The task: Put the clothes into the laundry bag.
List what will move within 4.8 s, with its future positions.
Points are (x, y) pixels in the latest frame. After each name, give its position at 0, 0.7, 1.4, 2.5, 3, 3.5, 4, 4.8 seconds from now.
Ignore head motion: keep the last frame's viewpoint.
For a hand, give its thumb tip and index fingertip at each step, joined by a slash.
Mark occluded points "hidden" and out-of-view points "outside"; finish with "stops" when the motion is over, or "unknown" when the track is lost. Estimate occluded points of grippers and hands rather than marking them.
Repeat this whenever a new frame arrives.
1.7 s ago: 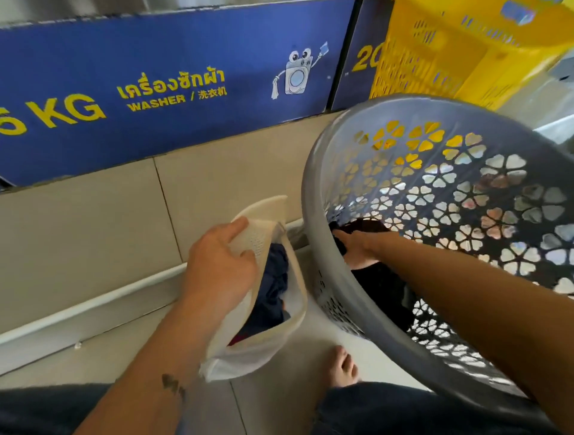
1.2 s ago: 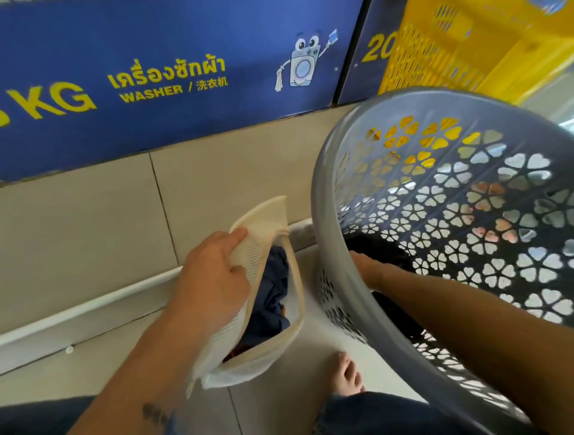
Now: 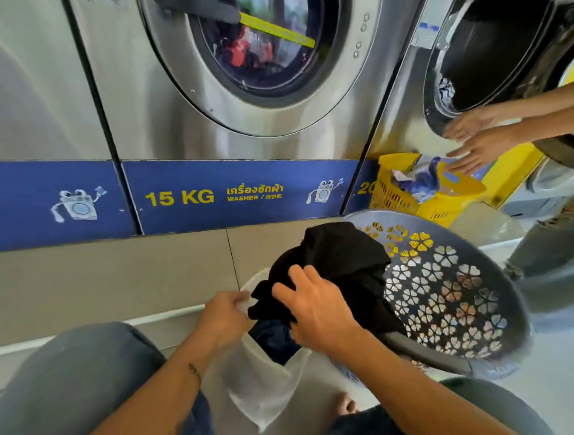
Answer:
white mesh laundry bag: (260, 368) (263, 369) (254, 374) (235, 355) (226, 365) (227, 353) (231, 370) (233, 362)
black garment: (336, 274) (321, 291) (284, 310) (263, 348) (250, 348) (245, 344) (251, 350) (247, 350)
left hand: (244, 315)/(250, 295) (243, 312)/(252, 291) (225, 316)/(239, 300) (219, 317)/(233, 295) (213, 323)/(226, 300) (203, 316)/(221, 298) (216, 337)/(226, 307) (211, 323)/(229, 305)
right hand: (299, 330)/(283, 298) (335, 273)/(355, 243) (295, 291)/(280, 258) (270, 320)/(263, 298) (273, 342)/(270, 320) (245, 349)/(238, 321) (265, 377)/(274, 347) (260, 360)/(244, 354)

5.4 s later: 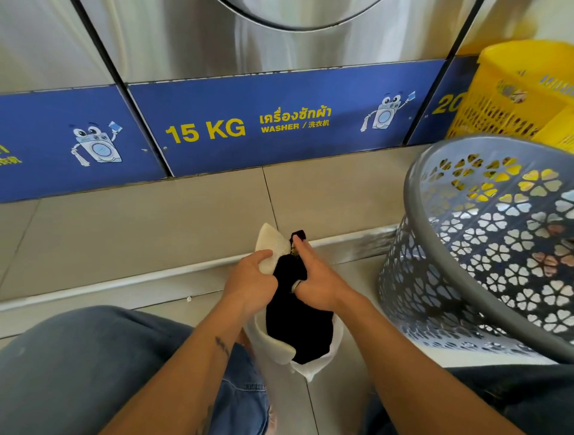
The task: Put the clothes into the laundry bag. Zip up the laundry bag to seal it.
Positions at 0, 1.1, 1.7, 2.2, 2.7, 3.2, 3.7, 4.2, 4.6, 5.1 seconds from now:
white mesh laundry bag: (283, 332) (271, 315) (296, 335) (302, 345) (310, 355) (313, 359) (321, 366) (311, 365) (312, 362) (310, 370)
black garment: (296, 314) (272, 343) (295, 316) (307, 325) (322, 320) (314, 318) (321, 335) (293, 320) (312, 330) (315, 407)
left hand: (267, 280)/(272, 247) (246, 284)/(274, 254) (265, 291)/(282, 257) (293, 336)/(294, 276) (300, 311)/(306, 272) (292, 330)/(284, 288) (290, 333)/(301, 291) (308, 350)/(309, 318) (310, 300)/(327, 289) (280, 296)/(294, 279)
right hand: (294, 285)/(295, 238) (272, 330)/(256, 298) (318, 288)/(317, 269) (346, 340)/(336, 318) (336, 363)/(333, 357) (339, 328)/(336, 330) (357, 325)/(345, 326) (344, 331)/(341, 322) (352, 332)/(339, 316) (341, 326)/(331, 337)

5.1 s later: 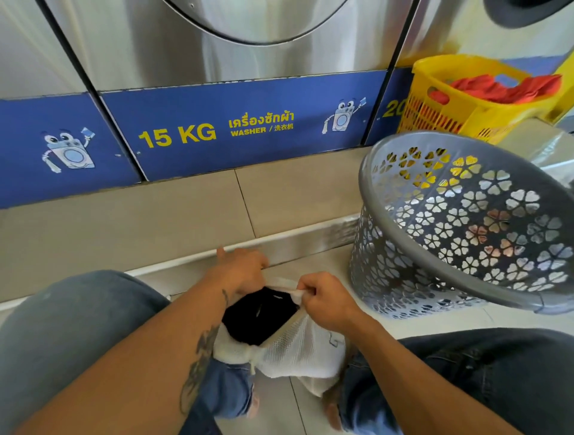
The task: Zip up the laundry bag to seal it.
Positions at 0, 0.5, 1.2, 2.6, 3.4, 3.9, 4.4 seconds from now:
white mesh laundry bag: (285, 339) (274, 359) (277, 359) (275, 358) (274, 327) (274, 326) (268, 320)
left hand: (255, 278)/(268, 264) (260, 300)/(268, 301) (268, 300)/(270, 292) (252, 290)/(263, 282) (233, 287)/(238, 277) (272, 292)/(275, 296) (271, 294)/(280, 284)
right hand: (310, 297)/(300, 306) (300, 303)/(286, 288) (283, 305)/(280, 305) (279, 311)/(284, 298) (315, 305)/(321, 293) (306, 317)/(301, 306) (296, 320)/(294, 317)

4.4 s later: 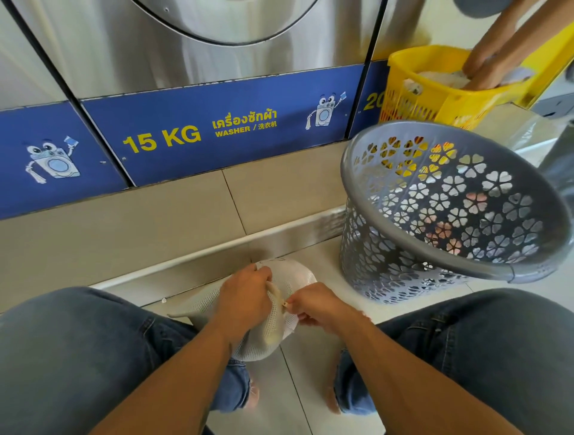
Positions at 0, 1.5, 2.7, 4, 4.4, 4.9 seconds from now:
white mesh laundry bag: (262, 312) (262, 309) (262, 308) (248, 306) (252, 307) (257, 307)
left hand: (263, 287)/(271, 276) (275, 310)/(287, 299) (271, 307)/(275, 292) (288, 311)/(280, 290) (293, 318)/(287, 293) (286, 307)/(290, 292)
right hand: (289, 310)/(287, 308) (282, 313)/(279, 309) (284, 312)/(280, 308) (287, 293)/(286, 299) (298, 298)/(296, 297) (288, 313)/(286, 309)

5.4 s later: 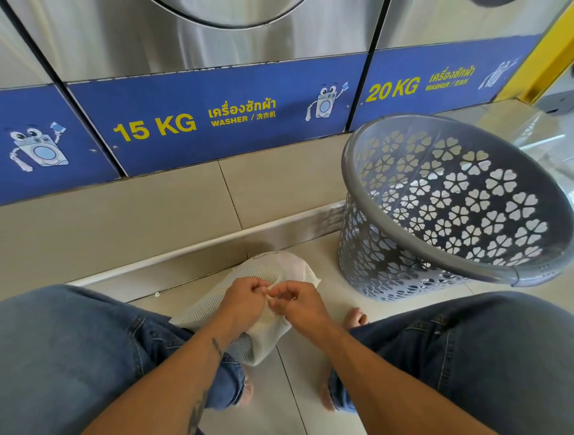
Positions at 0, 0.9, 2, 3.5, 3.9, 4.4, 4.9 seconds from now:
white mesh laundry bag: (254, 303) (255, 305) (254, 302) (260, 282) (246, 297) (237, 287) (193, 179)
left hand: (264, 289)/(273, 287) (272, 291)/(277, 296) (260, 295)/(265, 281) (249, 258)/(262, 249) (231, 276)/(197, 265) (194, 273)/(195, 259) (151, 124)/(137, 147)
right hand: (269, 305)/(269, 298) (280, 303)/(277, 303) (281, 331)/(262, 314) (314, 243)/(310, 240) (290, 278)/(295, 287) (275, 266)/(292, 261) (216, 145)/(239, 143)

